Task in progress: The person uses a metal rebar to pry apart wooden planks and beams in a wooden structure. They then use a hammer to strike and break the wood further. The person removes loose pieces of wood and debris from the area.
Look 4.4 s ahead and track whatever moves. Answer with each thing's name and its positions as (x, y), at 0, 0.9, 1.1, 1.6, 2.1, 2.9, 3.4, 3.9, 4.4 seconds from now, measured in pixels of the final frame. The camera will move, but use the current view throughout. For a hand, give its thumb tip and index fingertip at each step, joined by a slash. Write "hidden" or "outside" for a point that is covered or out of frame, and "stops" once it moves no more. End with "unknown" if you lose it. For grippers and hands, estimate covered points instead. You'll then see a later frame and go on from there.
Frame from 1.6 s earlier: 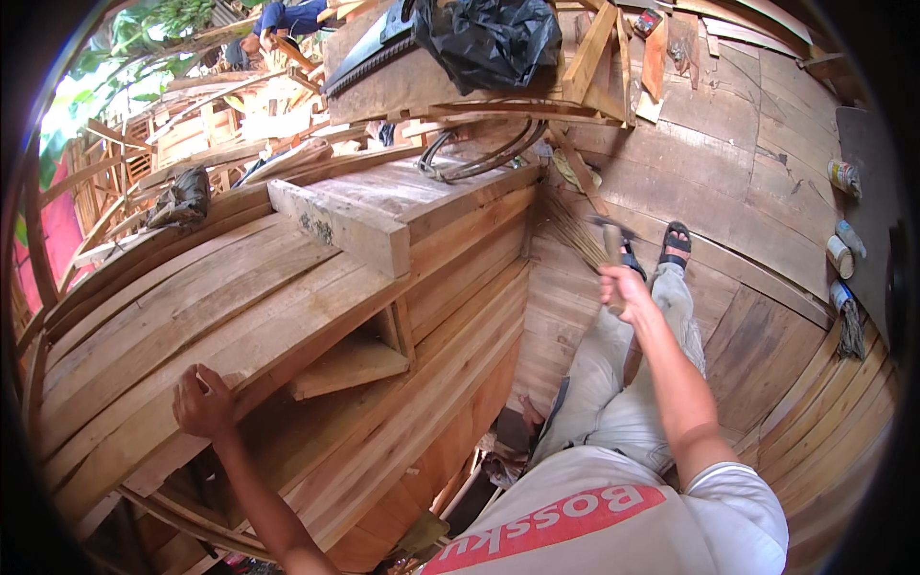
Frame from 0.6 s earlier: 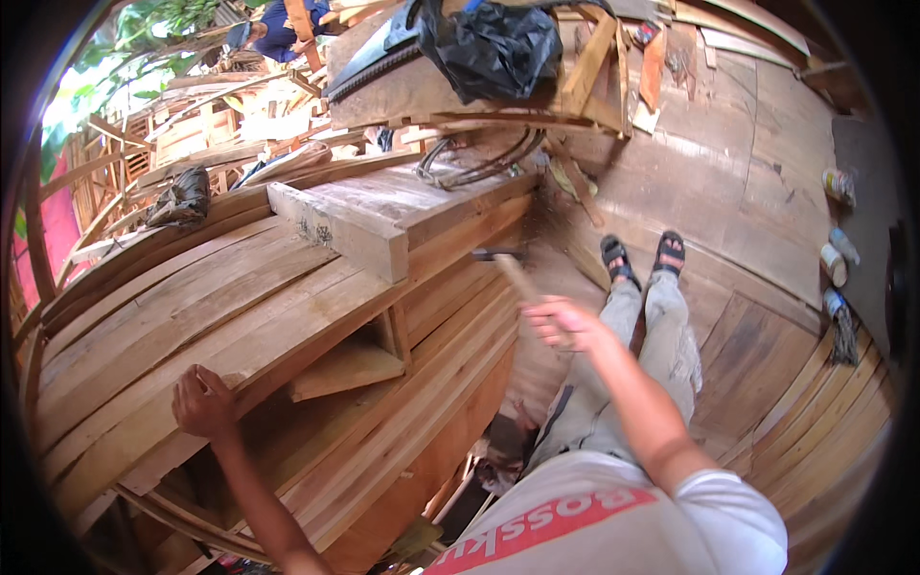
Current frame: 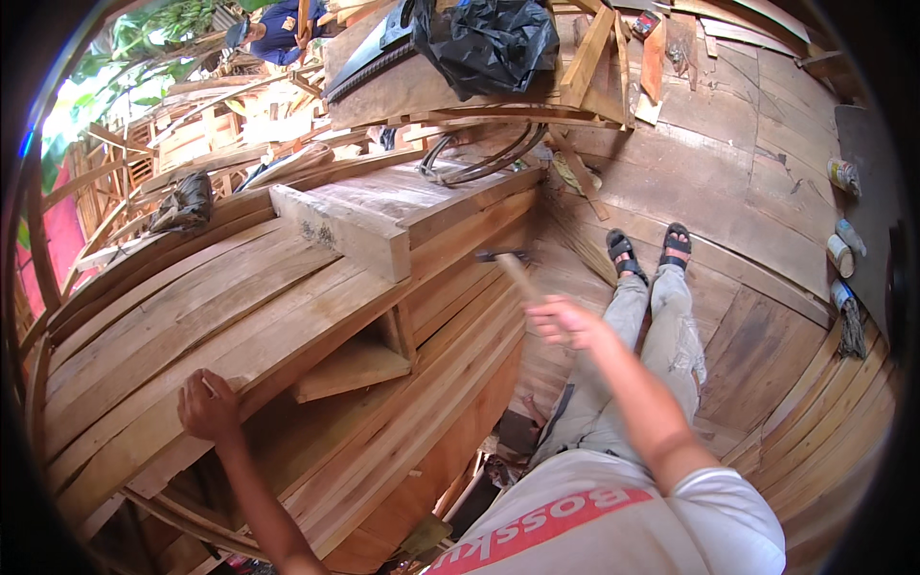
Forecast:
hammer with wooden handle: (519, 279) (716, 266) (451, 287) (703, 268) (702, 239) (708, 272) (681, 243) (561, 255) (472, 287)
right hand: (531, 308)/(531, 309) (692, 260)/(687, 267) (568, 266)/(566, 276) (667, 263)/(666, 267) (684, 247)/(685, 250) (678, 268)/(672, 271) (669, 254)/(664, 254) (582, 292)/(587, 295) (501, 303)/(509, 303)

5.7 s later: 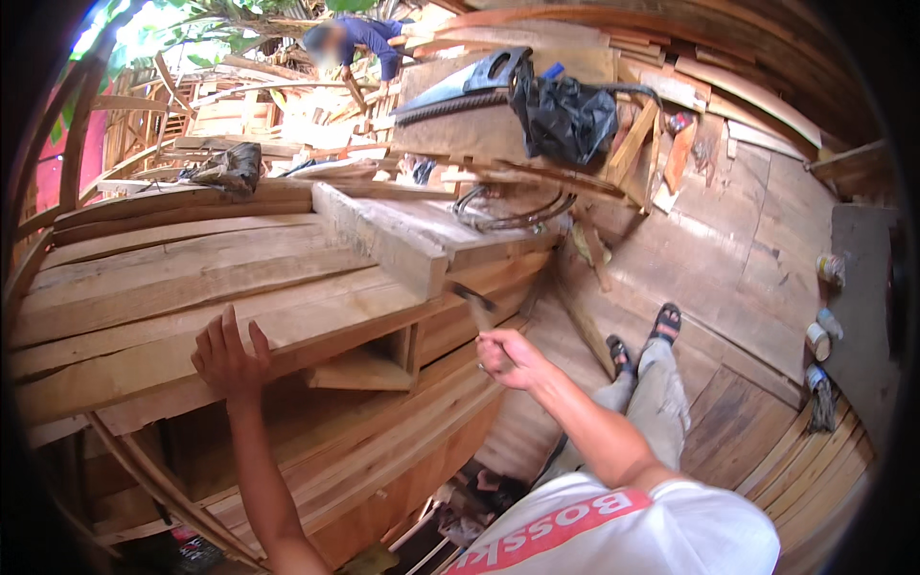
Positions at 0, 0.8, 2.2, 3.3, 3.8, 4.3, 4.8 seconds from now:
hammer with wooden handle: (482, 319) (574, 288) (575, 307) (494, 316) (699, 335) (645, 291) (512, 310)
left hand: (246, 322)/(228, 305) (243, 323)/(219, 304) (232, 324)/(208, 307) (238, 312)/(219, 299) (233, 317)/(212, 305) (229, 320)/(202, 305) (225, 321)/(200, 303)
right hand: (524, 340)/(528, 343) (584, 323)/(583, 324) (569, 337)/(573, 341) (520, 331)/(523, 338) (664, 323)/(662, 328) (634, 312)/(635, 317) (518, 341)/(523, 344)

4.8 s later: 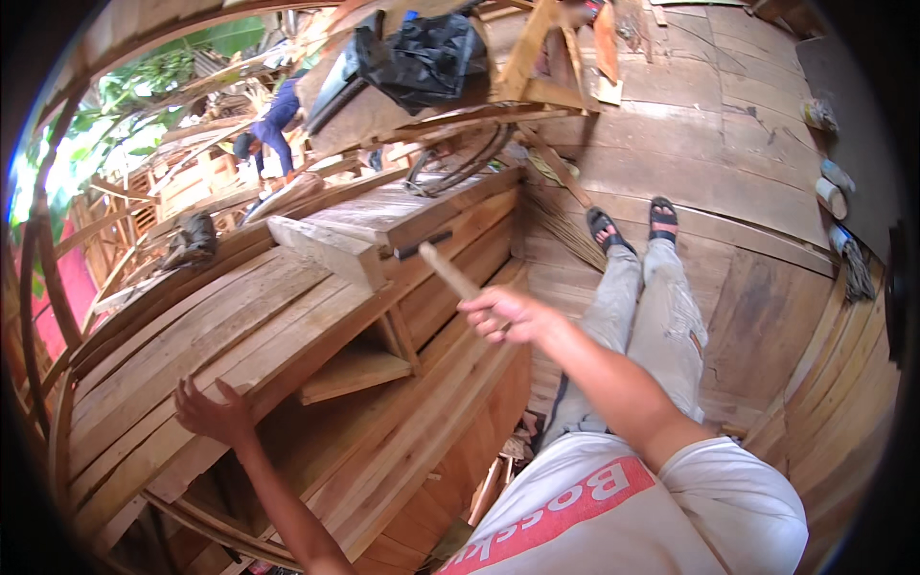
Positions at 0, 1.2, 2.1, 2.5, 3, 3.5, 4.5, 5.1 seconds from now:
hammer with wooden handle: (448, 272) (548, 275) (467, 258) (492, 268) (568, 195) (372, 324) (367, 386) (381, 362)
left hand: (207, 377)/(182, 372) (354, 474)/(328, 469) (471, 479)/(460, 478) (495, 458)/(486, 457) (539, 404)/(535, 399) (481, 386)/(478, 377) (433, 343)/(439, 346) (416, 328)/(419, 329)
right hand: (466, 300)/(473, 301) (546, 265)/(543, 270) (512, 276)/(517, 279) (504, 268)/(503, 276) (595, 201)/(605, 208) (448, 291)/(453, 295) (454, 376)/(462, 354) (523, 175)/(529, 164)

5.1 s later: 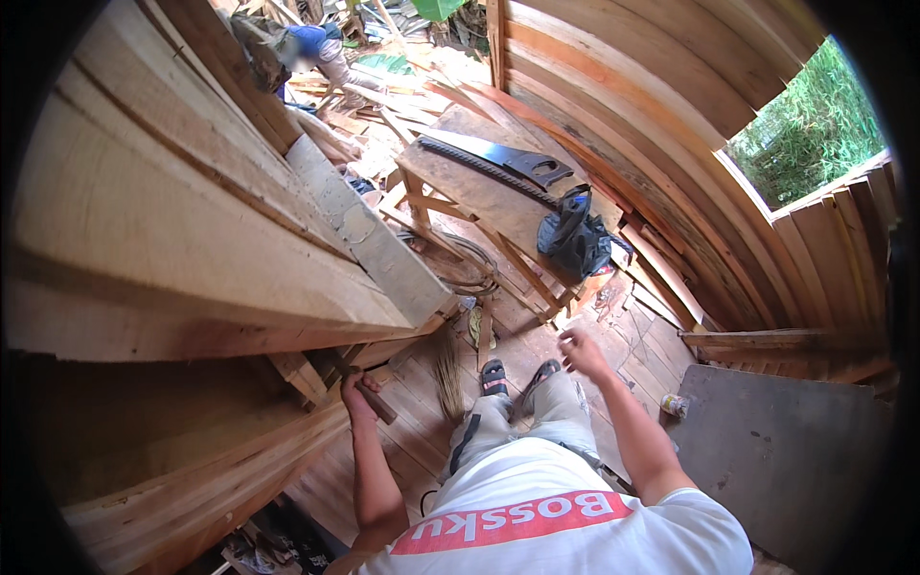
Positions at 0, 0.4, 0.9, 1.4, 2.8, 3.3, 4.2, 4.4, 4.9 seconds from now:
metal rebar pry bar: (525, 188) (526, 194) (512, 203) (532, 183) (591, 408) (570, 418) (490, 404) (488, 383) (485, 377)
left hand: (359, 371)/(360, 374) (356, 370)/(356, 376) (332, 386)/(323, 385) (454, 430)/(445, 433) (557, 364)/(558, 368) (529, 372)/(530, 379) (494, 374)/(487, 373) (516, 385)/(512, 384) (554, 423)/(555, 437)
right hand: (563, 343)/(563, 338) (630, 262)/(635, 250) (613, 259)/(613, 252) (625, 238)/(628, 239) (679, 486)/(681, 478) (659, 483)/(660, 472) (555, 484)/(562, 474) (557, 458)/(563, 457) (556, 456)/(560, 448)

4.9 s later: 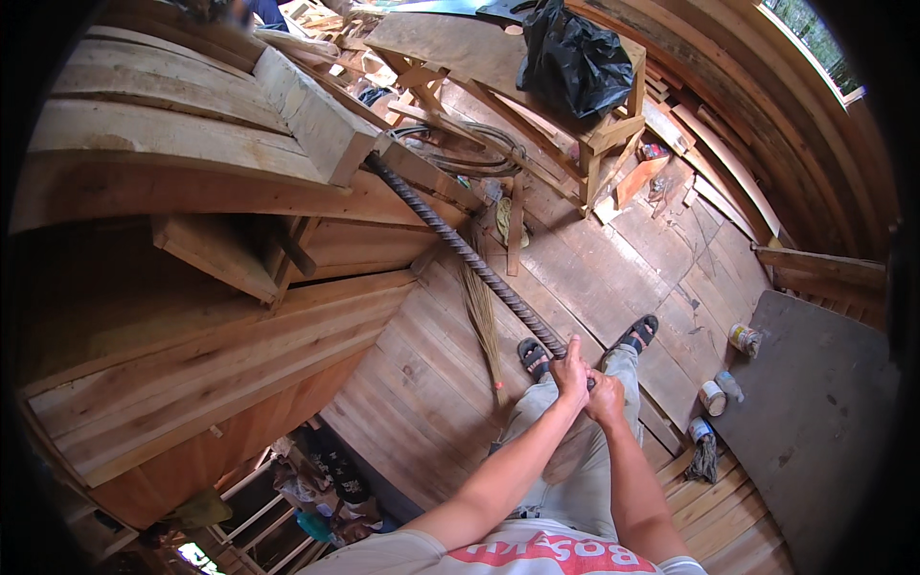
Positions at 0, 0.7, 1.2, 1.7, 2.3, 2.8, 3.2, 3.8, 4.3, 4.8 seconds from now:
metal rebar pry bar: (477, 264) (428, 260) (441, 251) (424, 238) (475, 261) (541, 246) (551, 226) (562, 156) (557, 63) (571, 91)
short thick wooden board: (315, 115) (315, 115) (315, 115) (315, 115) (315, 115) (315, 115) (315, 115) (303, 103) (296, 99) (296, 98)
left hand: (575, 336)/(576, 356) (544, 323)/(546, 339) (558, 306)/(564, 320) (546, 282)/(550, 292) (591, 333)/(583, 337) unknown
right hand: (579, 384)/(586, 374) (556, 364)/(559, 358) (574, 343)/(580, 340) (561, 316)/(562, 311) (603, 373)/(603, 358) (664, 373)/(664, 352) (706, 342)/(706, 323) (813, 241)/(810, 222) unknown

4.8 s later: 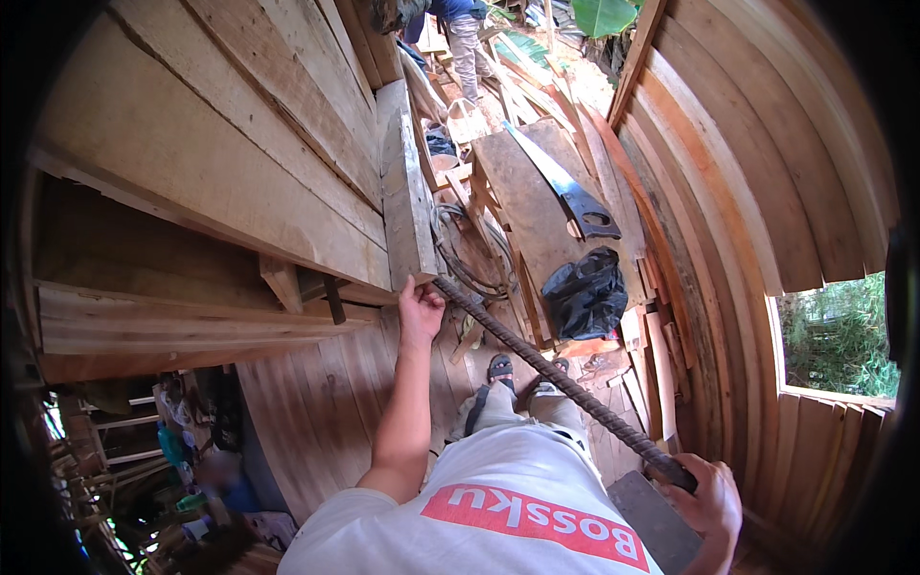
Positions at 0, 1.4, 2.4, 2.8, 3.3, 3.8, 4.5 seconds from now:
metal rebar pry bar: (553, 374) (643, 305) (647, 241) (649, 232) (645, 242) (644, 257) (619, 310)
short thick wooden board: (405, 187) (409, 184) (407, 174) (405, 162) (419, 153) (409, 98) (476, 112)
left hand: (408, 275)/(424, 282) (461, 293)/(470, 287) (397, 272)/(418, 262) (370, 256)/(402, 247) (436, 201)/(455, 202) (427, 76)/(443, 87) (539, 128)/(526, 134)
right hand: (668, 494)/(676, 464) (730, 404)/(742, 387) (761, 315)/(761, 302) (762, 280)/(766, 284) (766, 284)/(769, 286) (767, 314)/(774, 295) (701, 415)/(708, 410)

